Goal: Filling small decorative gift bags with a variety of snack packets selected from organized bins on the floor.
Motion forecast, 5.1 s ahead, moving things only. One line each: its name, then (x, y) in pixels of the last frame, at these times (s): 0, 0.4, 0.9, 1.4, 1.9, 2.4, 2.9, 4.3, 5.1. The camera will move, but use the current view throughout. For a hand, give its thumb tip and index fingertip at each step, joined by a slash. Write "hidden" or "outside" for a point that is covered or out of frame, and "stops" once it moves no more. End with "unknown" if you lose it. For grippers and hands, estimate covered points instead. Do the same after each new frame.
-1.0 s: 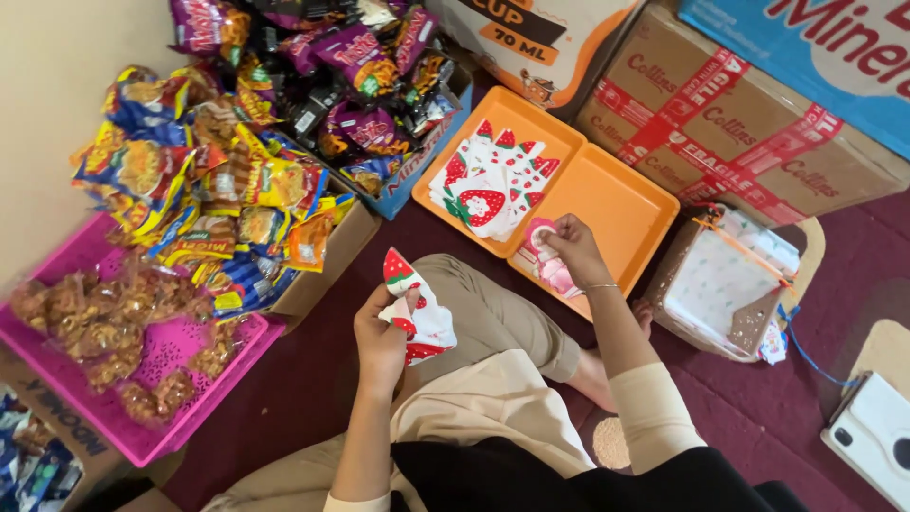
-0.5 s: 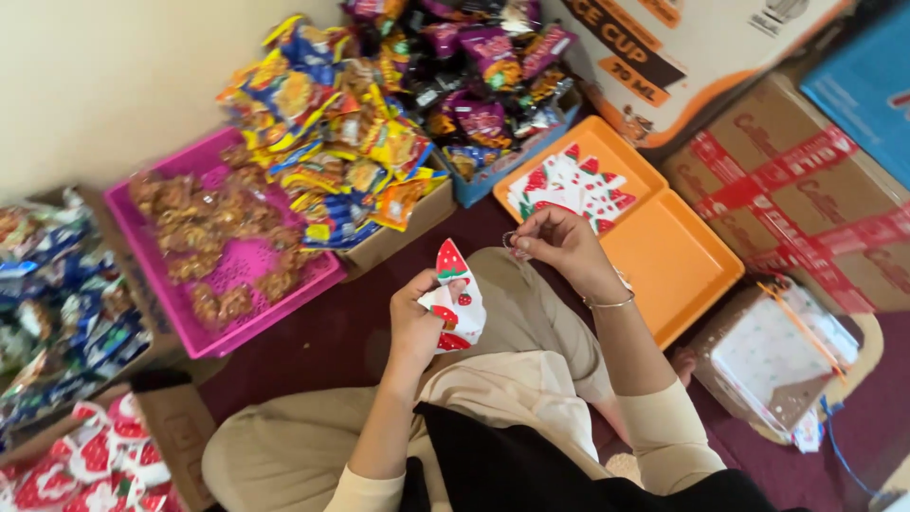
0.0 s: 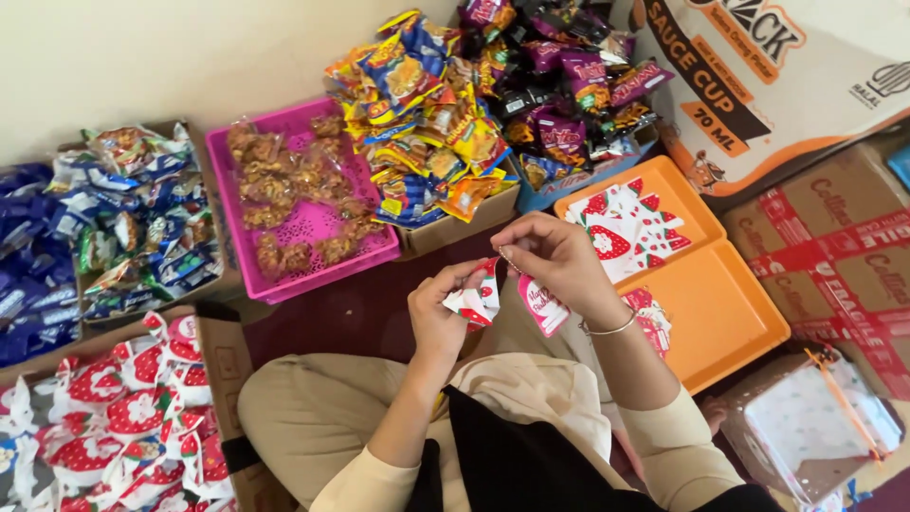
white strawberry-print gift bag: (476, 300) (466, 305) (462, 301) (464, 300) (481, 285) (453, 271) (419, 257) (408, 305) (413, 316)
pink gift tag with string: (543, 304) (512, 318) (486, 311) (480, 274) (473, 231) (470, 255) (468, 273) (444, 313) (454, 324)
left hand: (488, 270)/(487, 261) (488, 275)/(482, 268) (478, 274)/(469, 272) (479, 275)/(477, 247) (494, 276)/(481, 268) (468, 250)/(460, 248) (402, 231)/(401, 220) (350, 268)/(380, 269) (356, 268)/(355, 263)
right hand: (506, 255)/(501, 244) (492, 260)/(490, 249) (490, 282)/(477, 258) (486, 264)/(484, 254) (504, 214)/(519, 220) (469, 255)/(469, 200) (465, 282)/(471, 256) (431, 256)/(415, 257) (424, 267)/(413, 281)

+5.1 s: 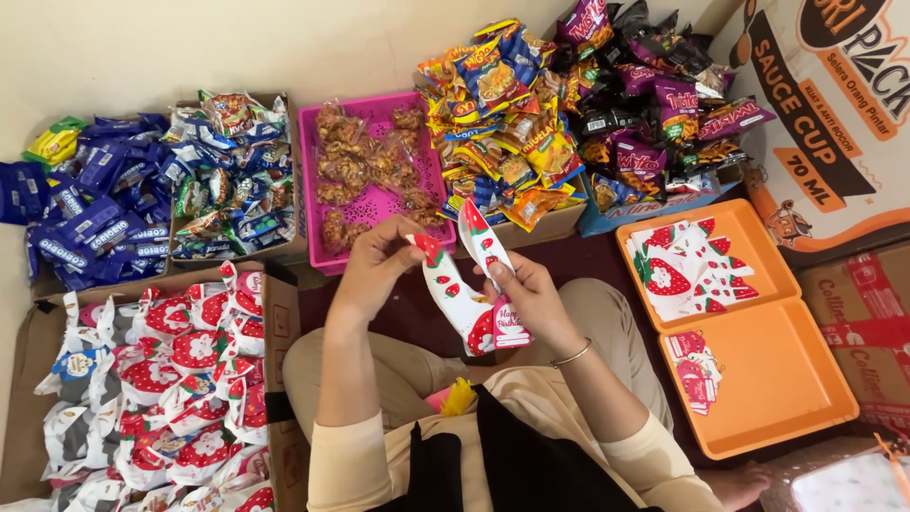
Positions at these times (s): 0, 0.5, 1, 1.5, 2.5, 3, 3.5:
white strawberry-print gift bag: (472, 309) (475, 304) (471, 304) (473, 309) (475, 309) (469, 313) (448, 286)
pink gift tag with string: (510, 324) (509, 316) (502, 319) (500, 328) hidden hidden (455, 324)
left hand: (429, 252)/(428, 248) (445, 270)/(455, 242) (397, 252)/(432, 226) (483, 274)/(463, 250) (467, 289)/(460, 298) (457, 268)/(458, 270) (404, 236)/(402, 246)
right hand: (491, 264)/(476, 275) (500, 256)/(485, 264) (497, 259)/(483, 265) (483, 282)/(479, 277) (473, 288)/(480, 250) (468, 305)/(460, 293) (493, 316)/(481, 325)

